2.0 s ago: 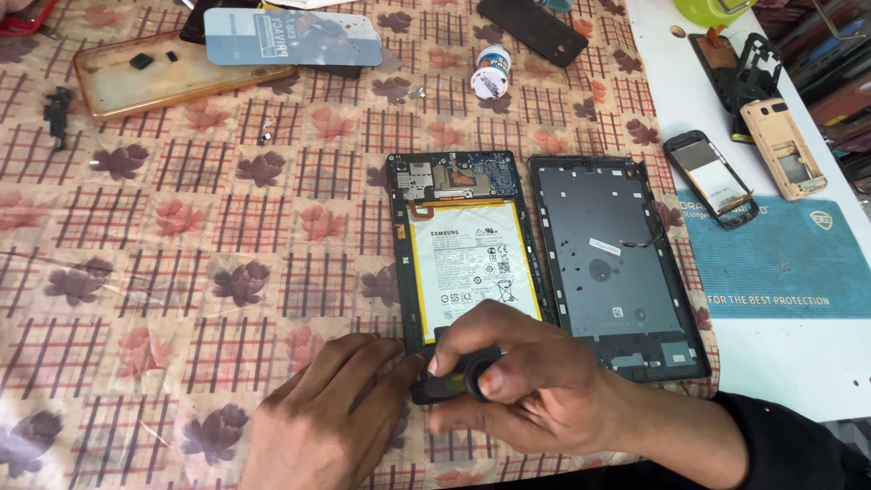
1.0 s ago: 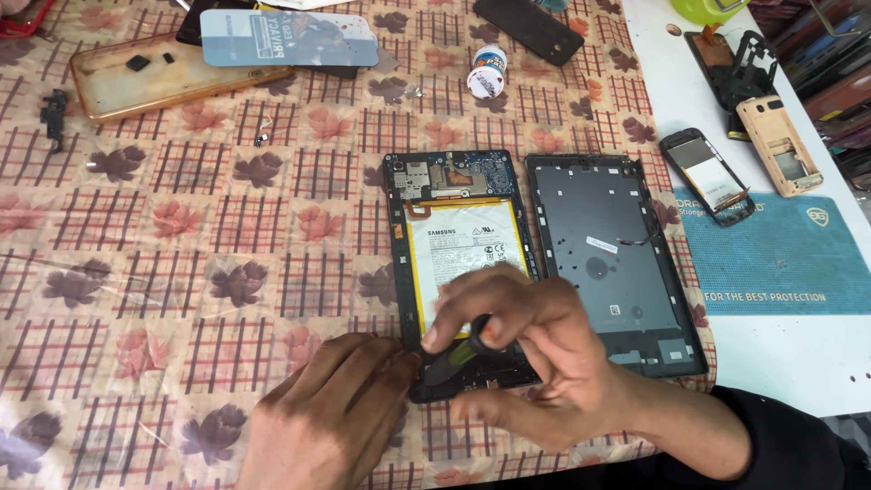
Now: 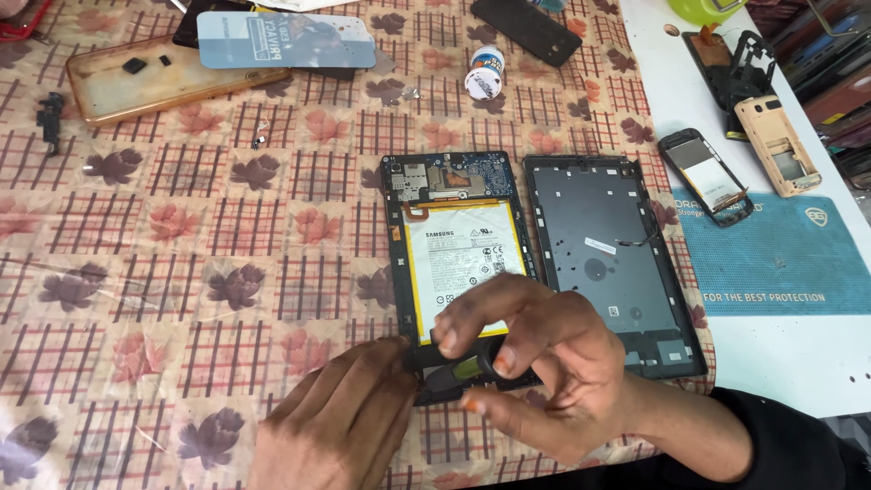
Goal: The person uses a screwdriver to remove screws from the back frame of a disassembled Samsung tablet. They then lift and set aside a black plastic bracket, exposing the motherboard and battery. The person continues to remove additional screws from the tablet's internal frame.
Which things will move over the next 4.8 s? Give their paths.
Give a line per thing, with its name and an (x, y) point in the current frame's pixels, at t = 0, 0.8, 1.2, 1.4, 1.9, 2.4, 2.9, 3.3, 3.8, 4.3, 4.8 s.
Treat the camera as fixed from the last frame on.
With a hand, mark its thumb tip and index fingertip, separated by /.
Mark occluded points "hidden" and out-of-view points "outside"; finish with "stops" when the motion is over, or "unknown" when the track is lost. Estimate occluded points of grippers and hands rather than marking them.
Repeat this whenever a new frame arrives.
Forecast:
black and green screwdriver: (464, 370) (467, 376) (471, 374) (470, 371) (500, 325) (495, 396) (502, 327) (506, 285) (476, 312) (477, 292) (563, 242)
left hand: (401, 401)/(402, 375) (409, 402)/(401, 378) (408, 401)/(402, 379) (408, 400)/(399, 376) (403, 394)/(398, 376) (411, 404)/(421, 396) (437, 424)/(436, 347) (431, 419)/(416, 313) (385, 385)/(348, 305) (440, 411)/(430, 340) (426, 403)/(425, 335)
right hand: (478, 397)/(511, 356) (479, 398)/(514, 349) (479, 400)/(516, 334) (462, 402)/(505, 321) (510, 338)/(523, 264) (446, 432)/(450, 380) (466, 360)/(457, 349) (472, 305)/(454, 243) (446, 324)/(429, 273) (459, 310)/(434, 241) (587, 277)/(532, 209)

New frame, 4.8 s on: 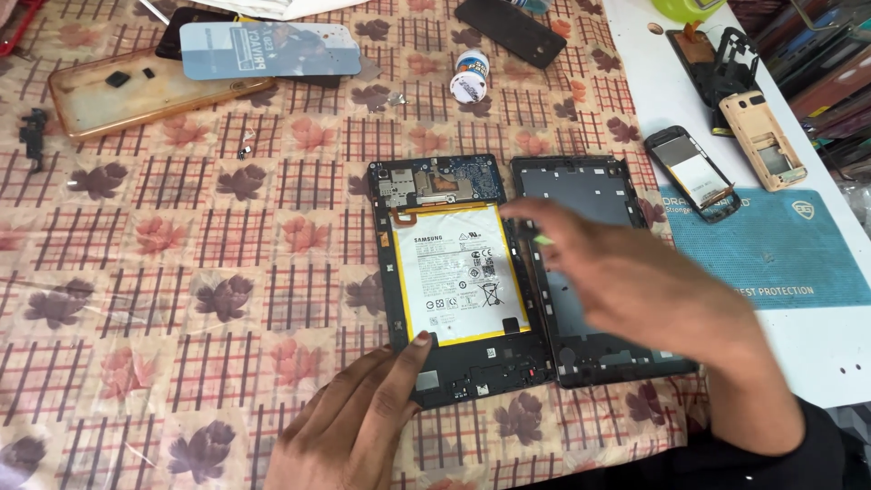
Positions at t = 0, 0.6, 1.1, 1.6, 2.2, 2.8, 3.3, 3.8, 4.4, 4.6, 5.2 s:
black and green screwdriver: (547, 242) (587, 276) (572, 445) (573, 454) (538, 462) (547, 460) (514, 455) (535, 460) (678, 440) (665, 442) (661, 445)
black plastic bracket: (475, 367) (475, 367) (475, 367) (475, 367) (475, 367) (475, 367) (474, 363) (471, 369) (339, 322) (293, 320) (470, 380)
left hand: (413, 407)/(409, 340) (415, 406)/(401, 328) (380, 394)/(410, 334) (419, 405)/(419, 342) (421, 411)/(418, 346) (423, 415)/(417, 352) (418, 415)/(414, 369) (389, 392)/(399, 363) (257, 363)/(254, 344) (212, 368)/(209, 354) (432, 401)/(427, 406)
right hand: (572, 276)/(515, 210) (563, 295)/(559, 288) (587, 456)/(573, 433) (600, 456)/(604, 440) (574, 477)/(563, 453) (574, 469)/(563, 442) (543, 476)/(530, 447) (559, 471)/(548, 447) (717, 449)/(692, 426) (723, 452)/(698, 432) (734, 454)/(691, 432)

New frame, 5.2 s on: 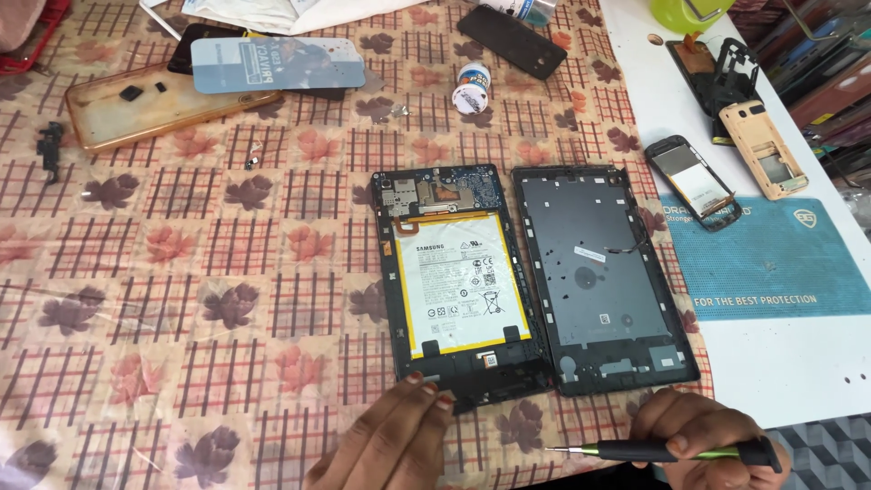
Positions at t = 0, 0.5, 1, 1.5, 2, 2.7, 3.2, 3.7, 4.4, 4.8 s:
black and green screwdriver: (667, 452) (665, 453) (665, 450) (656, 417) (654, 409) (650, 429) (644, 428) (690, 368) (637, 201) (629, 200)
left hand: (441, 404)/(436, 409) (445, 442)/(417, 397) (425, 432)/(419, 415) (425, 419)/(420, 407) (445, 424)/(456, 399) (485, 437)/(491, 401) (499, 474)/(492, 387) (522, 470)/(505, 382) (517, 451)/(506, 381) (529, 472)/(509, 384)
right hand: (741, 461)/(698, 439) (731, 455)/(682, 438) (731, 456)/(682, 436) (708, 433)/(673, 420) (701, 426)/(671, 411) (695, 443)/(689, 440) (687, 448)/(663, 429) (696, 383)/(697, 370) (638, 212)/(726, 161) (617, 223)/(688, 169)

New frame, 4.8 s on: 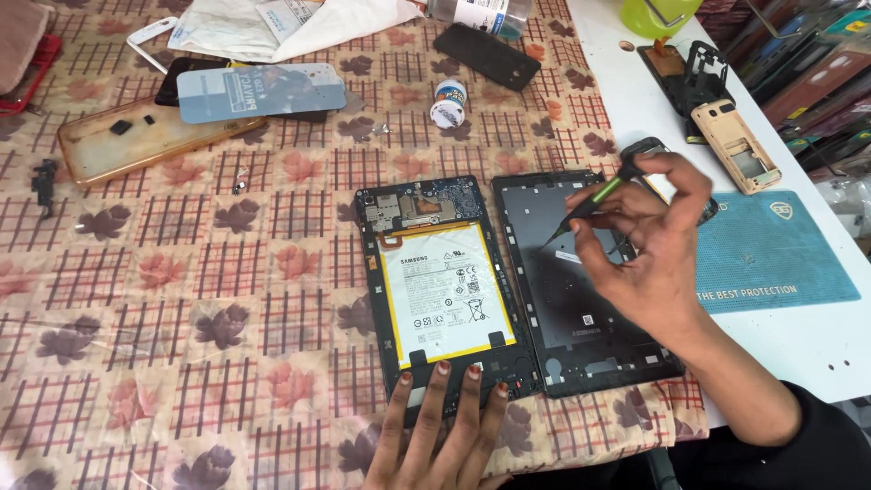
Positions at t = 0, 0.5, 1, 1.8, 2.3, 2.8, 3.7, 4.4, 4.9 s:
black and green screwdriver: (593, 203) (591, 214) (592, 214) (562, 277) (561, 278) (561, 276) stops
right hand: (586, 225)/(643, 171) (578, 237)/(643, 180) (580, 233)/(645, 176) (557, 307)/(593, 220) (558, 308)/(590, 220) (558, 304)/(589, 217) stops

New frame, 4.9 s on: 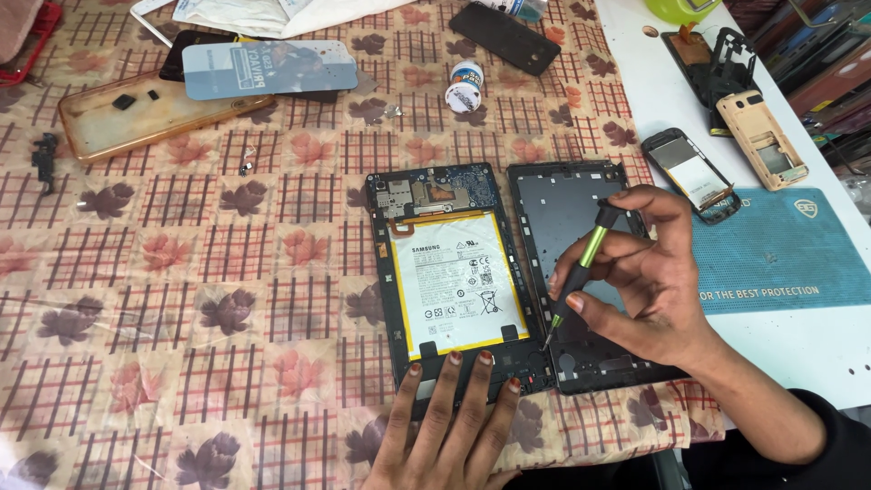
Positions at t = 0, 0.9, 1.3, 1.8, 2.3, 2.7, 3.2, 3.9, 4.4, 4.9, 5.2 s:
black and green screwdriver: (581, 267) (586, 303) (589, 304) (590, 303) (588, 332) (593, 310) (604, 325) (591, 291) (628, 212) (614, 218) (618, 217)
right hand: (576, 296)/(615, 210) (573, 338)/(631, 268) (587, 326)/(640, 252) (598, 324)/(636, 269) (591, 352)/(612, 317) (583, 345)/(644, 275) (566, 358)/(659, 288) (588, 314)/(642, 242) (613, 237)/(684, 161) (601, 245)/(664, 170) (606, 242)/(676, 167)

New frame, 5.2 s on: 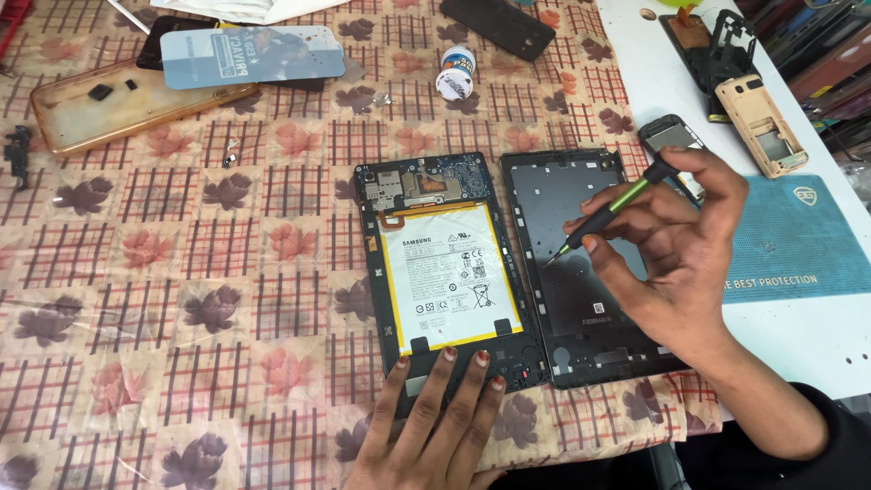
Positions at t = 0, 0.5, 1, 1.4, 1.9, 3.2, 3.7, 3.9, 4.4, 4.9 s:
black and green screwdriver: (612, 210) (592, 287) (579, 296) (581, 298) (582, 295) (589, 326) (586, 324) (587, 329) (595, 326) (573, 327)
left hand: (513, 471)/(488, 381) (481, 452)/(479, 395) (474, 441)/(480, 395) stops
right hand: (600, 236)/(672, 157) (585, 311)/(646, 230) (573, 320)/(627, 239) (573, 324)/(629, 244) (575, 320)/(628, 241) (577, 363)/(648, 278) (580, 351)/(629, 291) (586, 371)/(634, 302) (559, 358)/(655, 278) (572, 355)/(620, 295)

